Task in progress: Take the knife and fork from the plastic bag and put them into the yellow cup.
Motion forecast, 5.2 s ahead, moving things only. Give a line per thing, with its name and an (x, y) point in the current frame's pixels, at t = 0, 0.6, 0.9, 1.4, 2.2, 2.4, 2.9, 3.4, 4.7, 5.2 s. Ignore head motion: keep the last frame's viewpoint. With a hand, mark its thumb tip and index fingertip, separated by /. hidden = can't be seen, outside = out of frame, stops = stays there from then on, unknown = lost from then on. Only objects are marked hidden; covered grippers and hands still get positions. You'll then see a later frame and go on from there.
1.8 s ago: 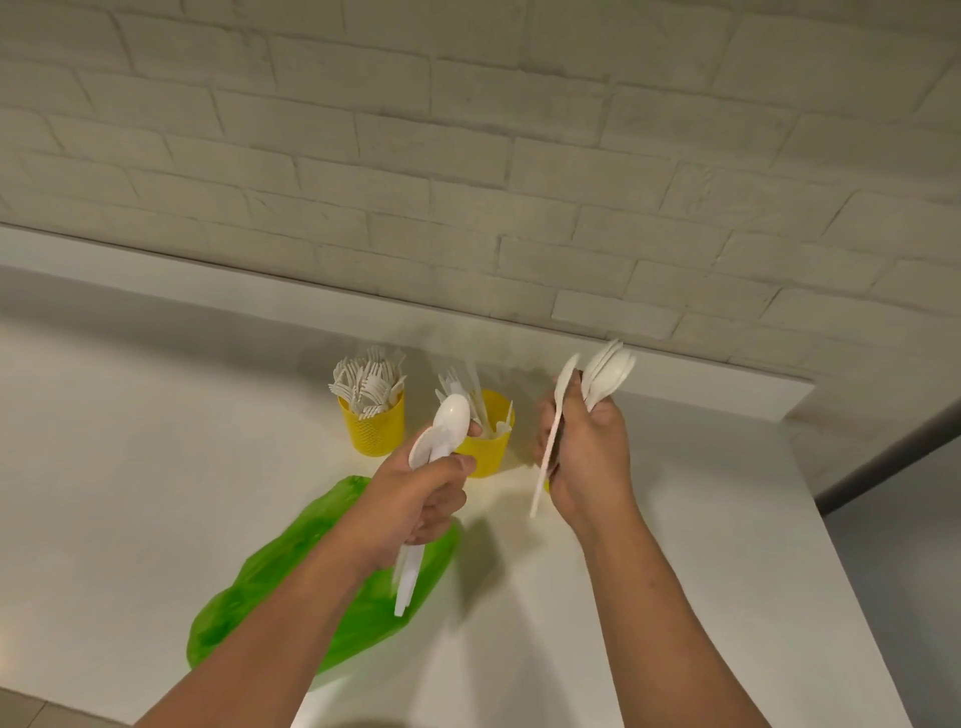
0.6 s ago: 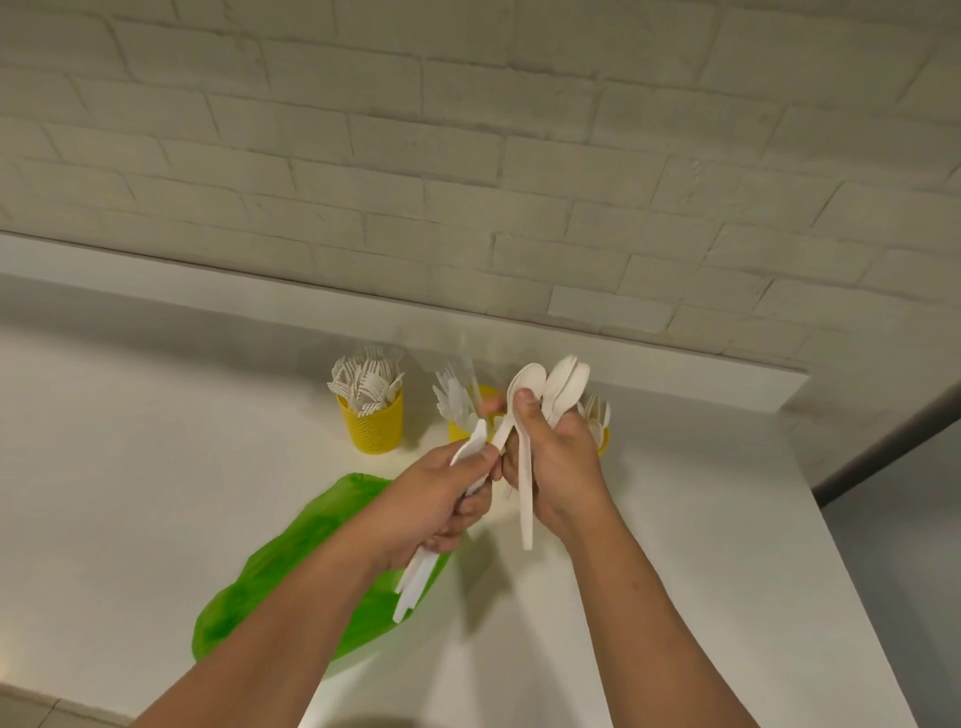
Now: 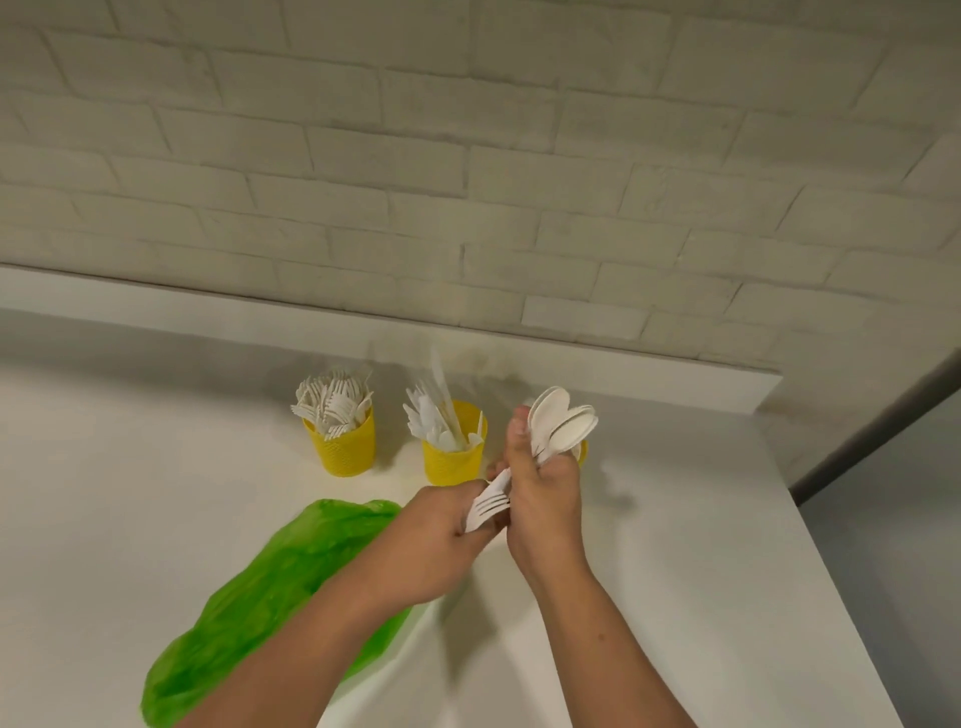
bunch of white plastic spoons: (556, 429) (657, 393) (617, 413) (590, 415) (565, 434) stops
white plastic fork: (485, 507) (534, 471) (539, 475) (539, 473) (524, 436) (484, 468) (450, 419) (449, 433) (336, 335) (356, 380)
white plastic knife: hidden hidden hidden hidden (531, 426) (488, 461) (471, 426) (477, 447) (486, 358) (477, 374)
left hand: (506, 515)/(488, 532) (540, 476)/(540, 466) (535, 478)/(549, 451) (537, 475)/(542, 456) (547, 439)/(532, 445) (511, 402)/(504, 424) (486, 403)/(483, 421) (467, 440)/(472, 445) (331, 317)/(338, 298) (345, 354)/(357, 341)
right hand: (516, 419)/(506, 432) (629, 364)/(625, 399) (609, 384)/(585, 408) (554, 410)/(589, 394) (568, 423)/(570, 395) (546, 434)/(538, 429) (488, 451)/(471, 479) (486, 464)/(475, 473) (486, 370)/(483, 352) (471, 377)/(478, 394)

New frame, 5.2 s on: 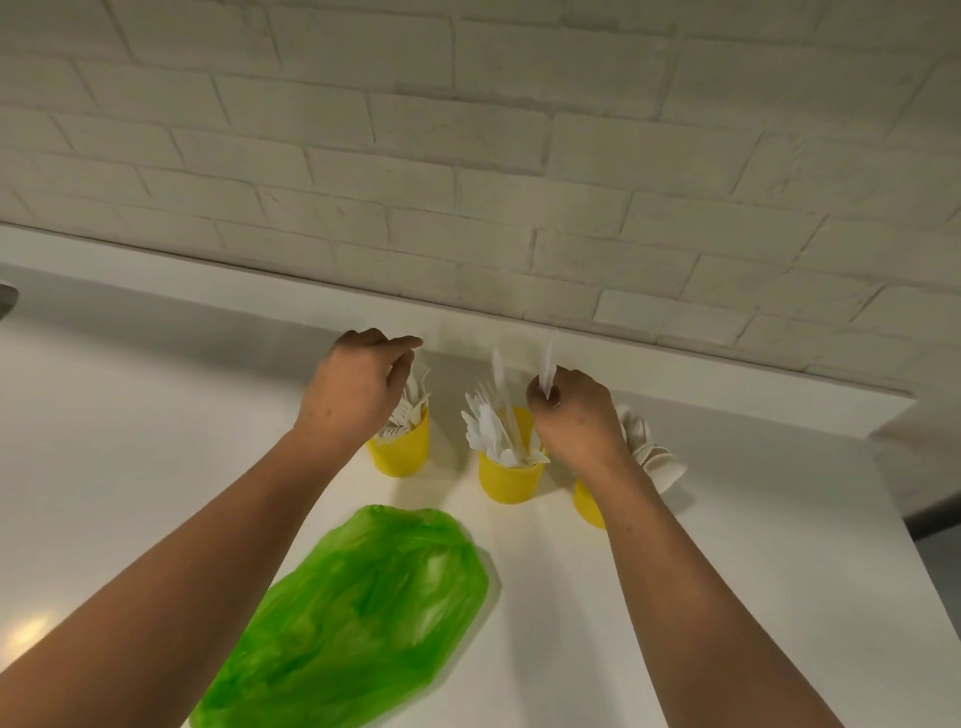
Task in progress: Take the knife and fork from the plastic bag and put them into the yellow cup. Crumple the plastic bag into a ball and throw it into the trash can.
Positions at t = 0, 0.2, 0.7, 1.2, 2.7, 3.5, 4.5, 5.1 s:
green plastic bag: (353, 618) (353, 618) (353, 618) (353, 618) (407, 540) (447, 664) (410, 580) (245, 656)
white plastic knife: (547, 383) (534, 415) stops
left hand: (402, 353)/(414, 339) (402, 378)/(412, 369) (417, 390)/(413, 385) (393, 426)/(388, 398) (389, 521)/(394, 483) (444, 644)/(504, 487) (403, 630)/(431, 569) (259, 629)/(271, 589)
right hand: (538, 386)/(546, 406) (539, 396)/(538, 368) (497, 385)/(484, 366) (500, 425)/(489, 399) (417, 584)/(439, 491) (473, 567)/(466, 500) (430, 527)/(408, 507) (278, 653)/(324, 579)

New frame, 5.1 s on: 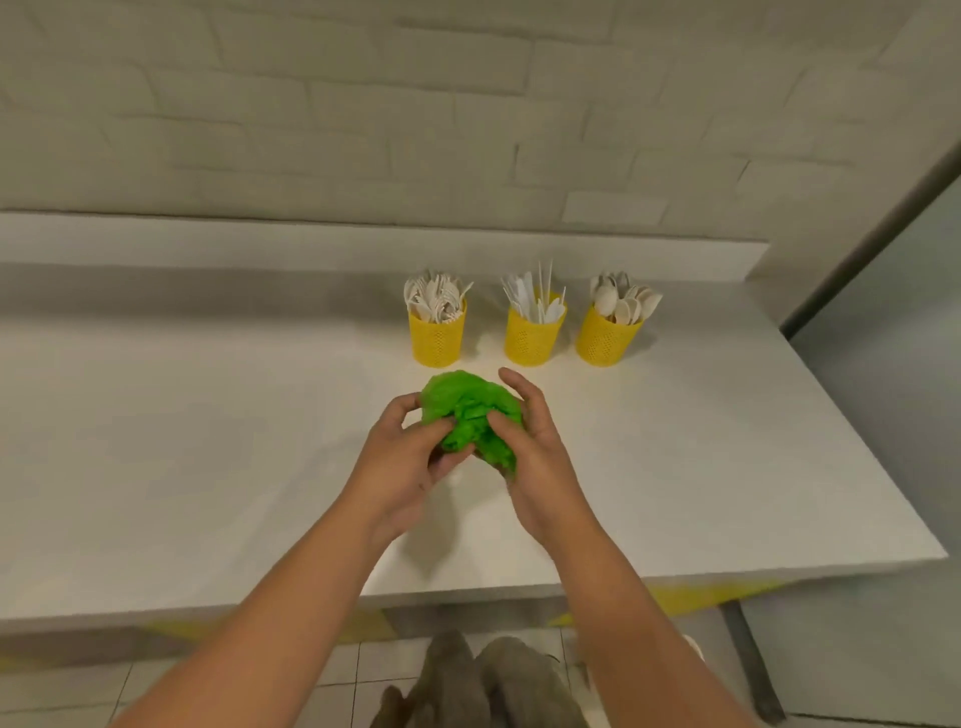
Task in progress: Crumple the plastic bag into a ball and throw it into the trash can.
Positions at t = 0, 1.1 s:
green plastic bag: (471, 416) (922, 711)
left hand: (452, 421)/(447, 399) (903, 713)/(867, 679)
right hand: (486, 415)/(491, 375) (931, 695)/(929, 670)

